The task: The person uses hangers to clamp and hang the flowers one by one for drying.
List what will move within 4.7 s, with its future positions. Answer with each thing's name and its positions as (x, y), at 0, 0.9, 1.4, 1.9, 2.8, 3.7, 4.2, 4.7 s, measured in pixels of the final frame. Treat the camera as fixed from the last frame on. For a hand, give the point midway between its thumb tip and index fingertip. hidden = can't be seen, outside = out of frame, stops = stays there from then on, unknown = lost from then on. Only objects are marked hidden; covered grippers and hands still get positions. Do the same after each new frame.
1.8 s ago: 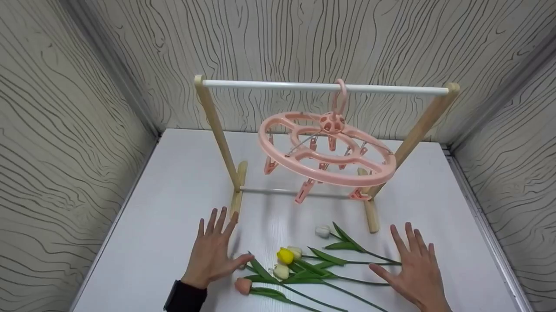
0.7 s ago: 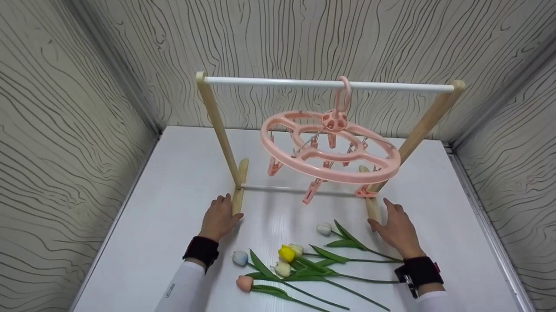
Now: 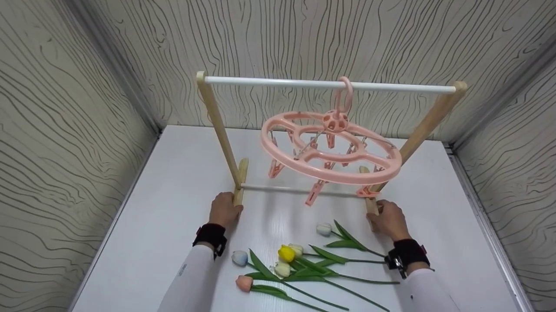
wooden rack with white rails: (328, 84) (331, 95) (333, 101) stops
pink round clip hanger: (332, 149) (335, 160) (337, 164) (337, 170) stops
left hand: (246, 213) (244, 220) (244, 225) (243, 228) (244, 230) (281, 273) (288, 281) (304, 294)
right hand: (379, 217) (380, 227) (381, 233) (382, 239) (382, 239) outside stops

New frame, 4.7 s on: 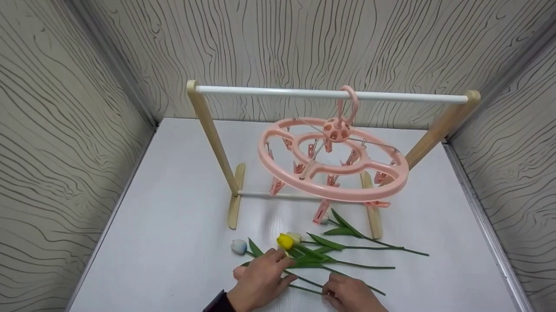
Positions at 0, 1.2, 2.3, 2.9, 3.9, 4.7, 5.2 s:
pink tulip: (280, 283) (270, 260) (287, 253) (294, 250) (294, 238) (298, 231) (300, 229)
left hand: (302, 279) (305, 270) (313, 258) (322, 252) (304, 220) (308, 214) (310, 214)
right hand: (330, 306) (330, 274) (346, 239) (325, 241) (333, 210) (325, 212) (320, 213)

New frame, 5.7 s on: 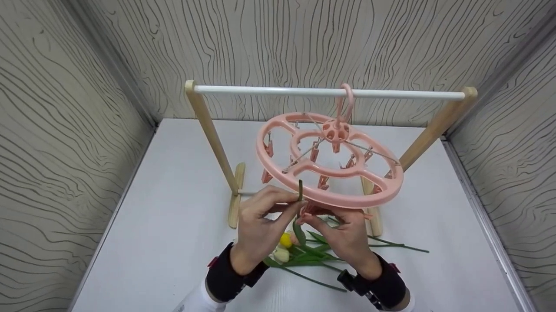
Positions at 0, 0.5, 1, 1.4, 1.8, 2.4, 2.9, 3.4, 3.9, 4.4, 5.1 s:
pink tulip: (298, 226) (299, 215) (297, 207) (296, 203) stops
pale blue tulip: (276, 265) (276, 265) (276, 265) (276, 265) (276, 265) (276, 265) (276, 265) (275, 266) (276, 268) (276, 265) (292, 257)
left hand: (310, 209) (304, 204) (300, 196) (296, 198) (288, 208) (292, 245) (304, 268) (311, 279) (317, 284) (316, 272) (321, 259)
right hand: (313, 215) (318, 219) (326, 243) (322, 270) (320, 288) (329, 297) (330, 297) (331, 292) (333, 287) (336, 260) (347, 239)

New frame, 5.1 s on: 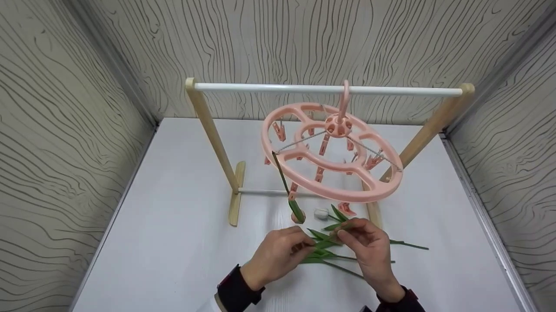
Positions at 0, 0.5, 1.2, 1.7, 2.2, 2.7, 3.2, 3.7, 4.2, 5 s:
pale blue tulip: (291, 253) (298, 250) (300, 248) (309, 245) (313, 233) (313, 229) (312, 229) (315, 229) (316, 226) (329, 213)
left hand: (321, 256) (331, 252) (333, 249) (323, 232) (322, 218) (319, 218) (320, 218) (322, 217) (322, 213) (311, 224)
right hand: (347, 236) (349, 233) (368, 228) (359, 212) (350, 213) (338, 216) (331, 217) (329, 215) (328, 215) (340, 218)

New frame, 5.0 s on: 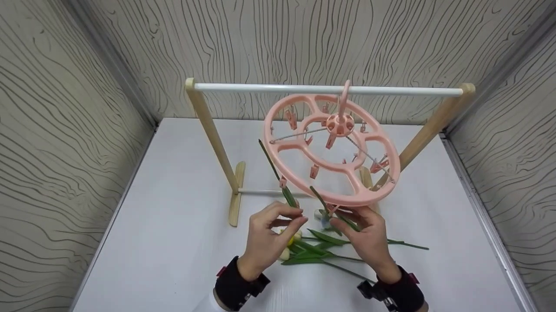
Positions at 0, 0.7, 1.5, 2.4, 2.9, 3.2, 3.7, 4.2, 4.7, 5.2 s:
yellow tulip: (321, 252) (321, 252) (321, 252) (316, 251) (298, 256) (292, 256) (288, 259) (282, 258) (284, 255) (292, 254)
left hand: (312, 225) (306, 244) (303, 257) (308, 257) (326, 264) (332, 268) (330, 268) (324, 266) (320, 259) (326, 256)
right hand: (340, 218) (371, 234) (362, 269) (367, 266) (352, 271) (346, 271) (341, 272) (354, 261) (366, 244) (365, 236)

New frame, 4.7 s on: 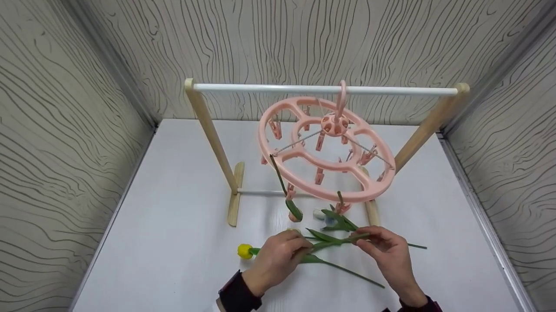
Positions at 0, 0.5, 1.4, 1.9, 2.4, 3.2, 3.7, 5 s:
yellow tulip: (281, 252) (288, 251) (299, 250) (291, 250) (276, 245) stops
left hand: (318, 257) (324, 255) (335, 252) (318, 246) (292, 237) stops
right hand: (364, 243) (362, 235) (353, 237) (347, 234) (320, 217) (332, 200) (359, 196) (382, 185)

